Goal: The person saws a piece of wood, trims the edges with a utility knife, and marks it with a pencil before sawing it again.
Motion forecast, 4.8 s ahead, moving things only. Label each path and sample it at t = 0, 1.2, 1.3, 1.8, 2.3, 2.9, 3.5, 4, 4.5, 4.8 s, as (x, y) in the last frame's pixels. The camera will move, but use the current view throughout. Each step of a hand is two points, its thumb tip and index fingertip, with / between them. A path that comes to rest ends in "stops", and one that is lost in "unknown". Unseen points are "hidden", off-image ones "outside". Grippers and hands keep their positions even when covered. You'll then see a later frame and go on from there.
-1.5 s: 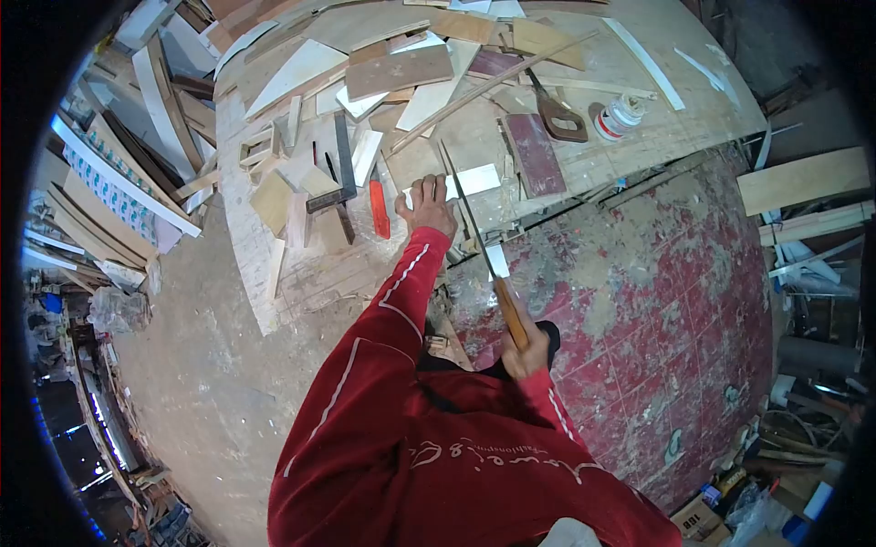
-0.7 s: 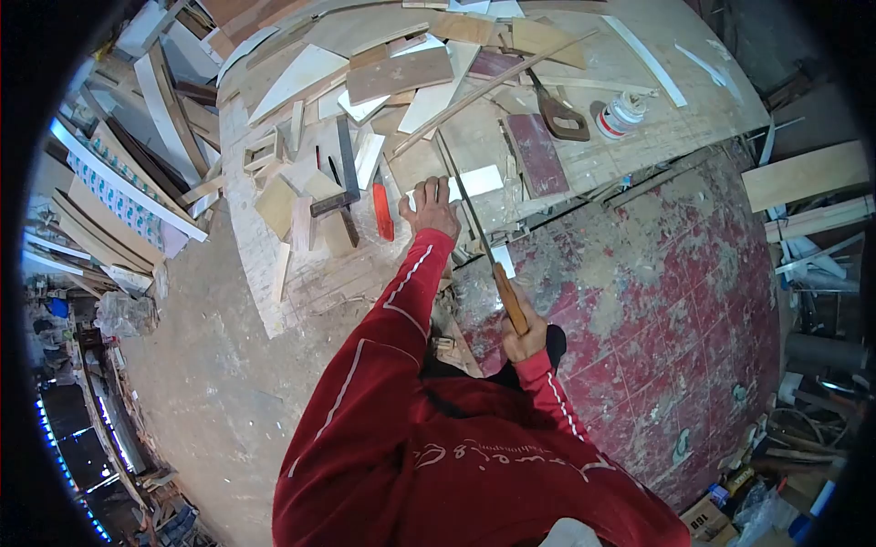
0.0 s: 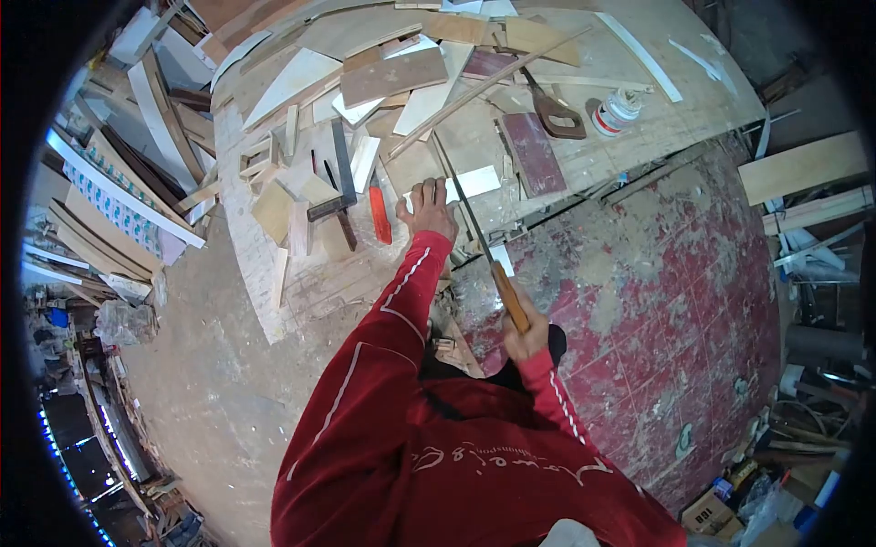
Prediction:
hand saw with orange wooden handle: (487, 253) (486, 245) (488, 257) (490, 279) (522, 273) (543, 154) (521, 121) (525, 129) stops
small white-faced plywood block: (423, 197) (423, 196) (423, 196) (424, 195) (425, 195) (416, 192) (437, 187) (436, 209) (378, 247) (365, 255)
left hand: (450, 205)/(441, 177) (449, 208)/(440, 181) (449, 208)/(441, 179) (449, 205)/(438, 180) (449, 207)/(440, 177) (476, 200)/(473, 157) (446, 191)/(427, 179) (427, 201)/(420, 189) (364, 252)/(355, 229) (351, 264)/(341, 242)
right hand: (512, 321)/(515, 285) (511, 313)/(509, 277) (513, 328)/(513, 291) (512, 347)/(517, 313) (541, 346)/(553, 315) (538, 220)/(554, 182) (511, 186)/(522, 148) (445, 216)/(442, 198) (388, 243)/(398, 228) (379, 225)/(384, 204)

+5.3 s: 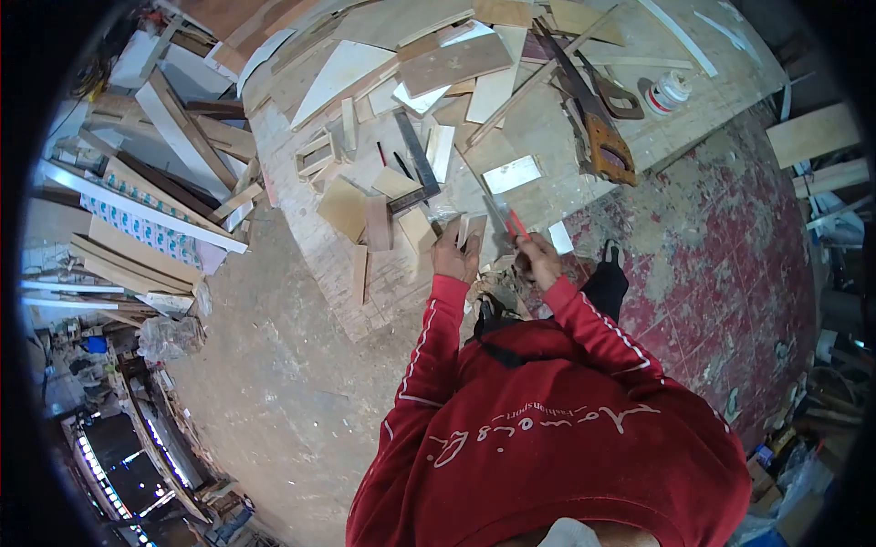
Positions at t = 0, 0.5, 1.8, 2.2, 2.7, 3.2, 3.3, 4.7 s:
red utility knife: (517, 228) (554, 238) (537, 239) (538, 237) (530, 245) (570, 226) (571, 223) (556, 222)
small white-faced plywood block: (469, 232) (501, 223) (499, 224) (500, 225) (499, 225) (510, 226) (513, 228) (519, 234)
left hand: (472, 235)/(464, 219) (509, 234)/(514, 213) (508, 235)/(511, 217) (506, 236)/(512, 216) (505, 235)/(511, 215) (521, 223)/(520, 203) (524, 227)/(525, 207) (532, 244)/(534, 224)
right hand: (520, 240)/(514, 244) (552, 247)/(553, 238) (535, 249)/(540, 244) (536, 248)/(540, 242) (527, 256)/(532, 251) (550, 228)/(546, 230) (551, 226)/(547, 219) (562, 215)/(548, 230)

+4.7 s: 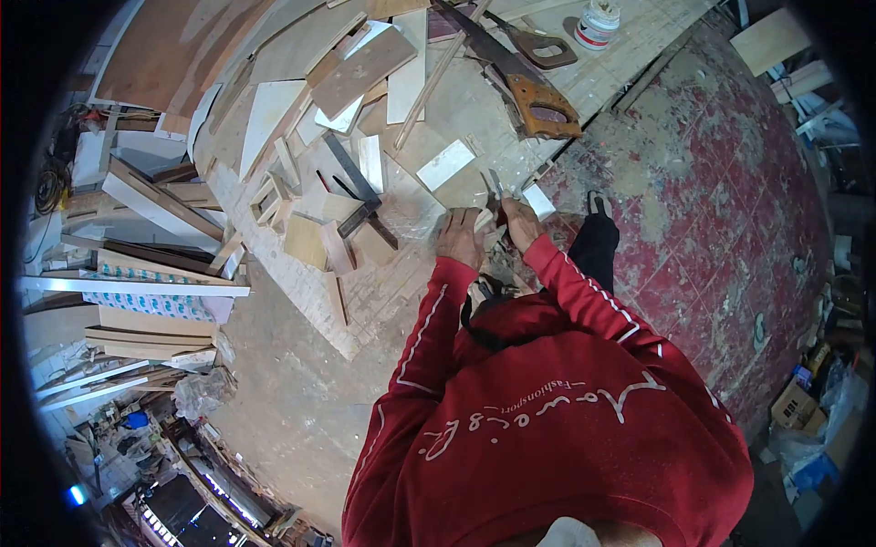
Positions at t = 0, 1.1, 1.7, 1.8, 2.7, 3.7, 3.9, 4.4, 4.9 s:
red utility knife: (502, 200) (488, 224) (483, 225) (484, 222) (485, 224) (482, 222) (482, 221) (487, 222) (503, 214)
small white-faced plywood block: (475, 219) (462, 215) (462, 214) (462, 212) (462, 214) (463, 213) (464, 212) (462, 216) (458, 215)
left hand: (481, 230)/(478, 210) (459, 229)/(457, 209) (458, 230)/(460, 209) (460, 228)/(461, 207) (458, 228)/(459, 207) (458, 225)/(458, 205) (456, 226)/(457, 207) (456, 223)/(456, 203) (455, 209)/(446, 193)
right hand: (504, 192)/(499, 209) (490, 221)/(493, 237) (485, 224)/(484, 218) (488, 228)/(487, 221) (489, 232)/(488, 228) (485, 227)/(483, 221) (486, 229)/(482, 218) (485, 226)/(492, 226) (474, 226)/(479, 225)

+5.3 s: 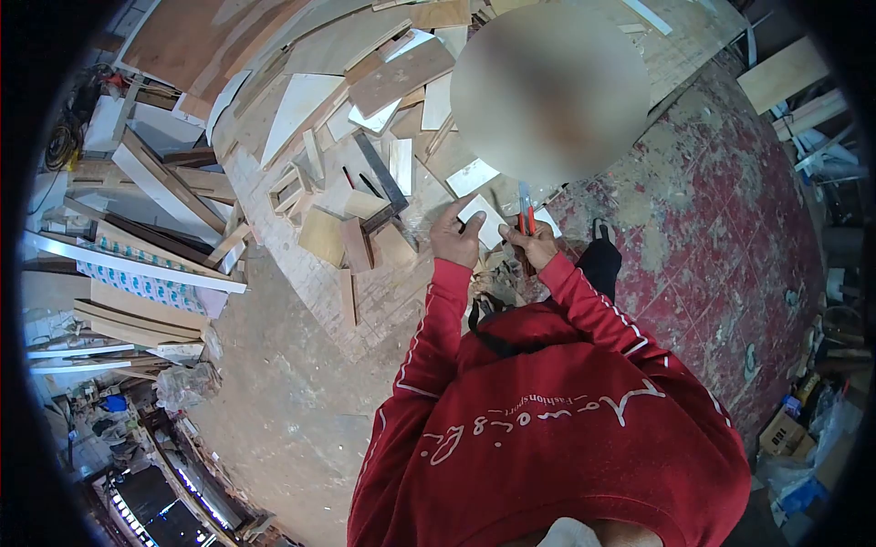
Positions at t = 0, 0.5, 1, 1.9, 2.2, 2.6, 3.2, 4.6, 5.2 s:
red utility knife: (527, 220) (523, 220) (569, 203) (565, 202) (566, 200) (566, 197) (561, 188) (571, 198) (573, 202)
small white-faced plywood block: (485, 222) (473, 216) (532, 197) (526, 193) (527, 192) (529, 195) (527, 200) (533, 183) (535, 188)
small white-faced plywood block: (471, 178) (471, 178) (471, 178) (494, 195) (495, 209) (497, 215) (499, 221) (476, 199) (482, 218)
left hand: (480, 217)/(475, 196) (486, 216)/(476, 205) (481, 182)/(463, 159) (500, 197)/(493, 179) (497, 193)/(492, 178) (497, 192)/(496, 185) (496, 192)/(499, 192) (477, 197)/(473, 174) (483, 213)/(477, 185)
right hand: (501, 228)/(505, 230) (497, 224)/(497, 226) (539, 207)/(551, 217) (544, 207)/(551, 197) (543, 206)/(552, 194) (544, 208)/(551, 194) (540, 205)/(544, 193) (545, 193)/(547, 181) (548, 198)/(548, 186)

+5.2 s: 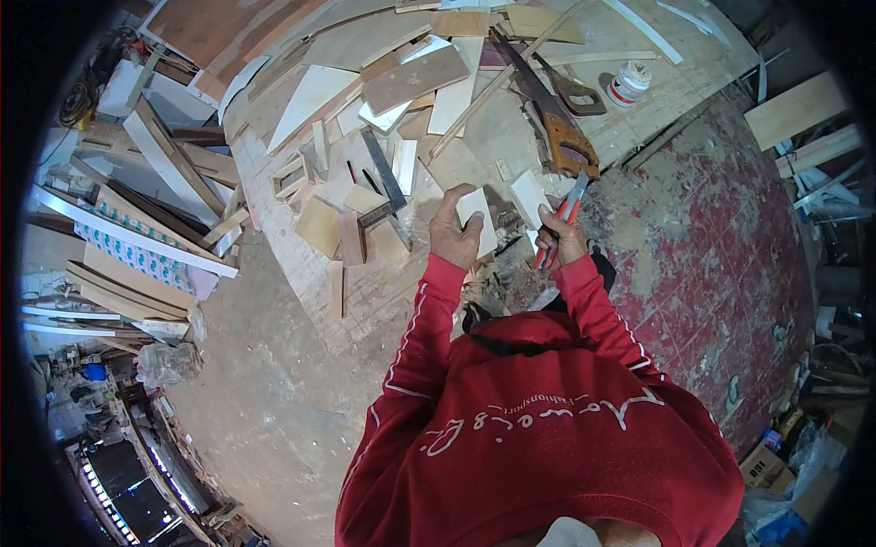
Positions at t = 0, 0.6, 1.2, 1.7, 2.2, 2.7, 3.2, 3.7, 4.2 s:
red utility knife: (567, 215) (566, 221) (549, 196) (559, 207) (543, 210) (544, 207) (542, 205) (582, 188) (545, 197)
small white-faced plywood block: (531, 198) (533, 202) (496, 197) (514, 201) (513, 181) (512, 178) (510, 177) (532, 174) (499, 186)
small white-faced plywood block: (476, 222) (469, 214) (474, 214) (451, 197) (466, 189) (466, 189) (466, 187) (472, 188) (464, 180)
left hand: (478, 216)/(475, 188) (463, 205)/(439, 182) (451, 194)/(456, 186) (448, 194)/(435, 178) (467, 190)/(465, 183) (474, 190)/(480, 184) (469, 187)/(479, 183) (470, 188)/(471, 177) (493, 188)/(489, 182)
right hand: (543, 208)/(543, 198) (548, 214)/(545, 209) (514, 199)/(518, 191) (528, 208)/(534, 203) (507, 210)/(520, 186) (504, 212)/(519, 184) (504, 208)/(518, 182) (557, 180)/(559, 175) (515, 205)/(526, 185)

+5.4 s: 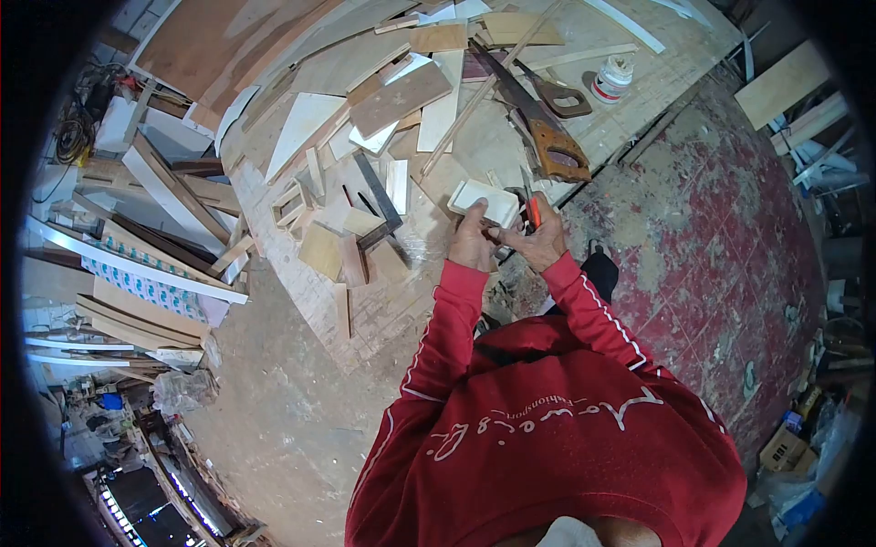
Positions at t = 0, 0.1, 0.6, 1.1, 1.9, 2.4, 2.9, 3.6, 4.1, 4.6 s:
red utility knife: (534, 209) (534, 210) (531, 215) (531, 217) (544, 223) (536, 231) (539, 226) (507, 229) (439, 237) (428, 246)
small white-faced plywood block: (489, 204) (489, 203) (486, 205) (486, 206) (500, 219) (507, 226) (500, 213) (452, 243) (404, 297) (400, 294)
small white-faced plywood block: (457, 200) (457, 200) (455, 201) (455, 202) (477, 195) (482, 204) (477, 186) (434, 214) (389, 276) (387, 270)
left hand: (482, 199)/(490, 197) (477, 199)/(494, 199) (476, 202)/(483, 199) (477, 203)/(485, 198) (500, 230)/(488, 197) (491, 227)/(494, 198) (484, 218)/(483, 193) (450, 243)/(442, 224) (402, 298)/(399, 287) (398, 293)/(394, 282)
right hand: (495, 234)/(514, 211) (492, 232)/(511, 199) (494, 232)/(515, 199) (497, 235)/(515, 201) (521, 231)/(518, 224) (527, 229)/(516, 223) (518, 224)/(519, 224) (495, 225)/(492, 230) (431, 220)/(442, 220) (416, 220)/(422, 215)

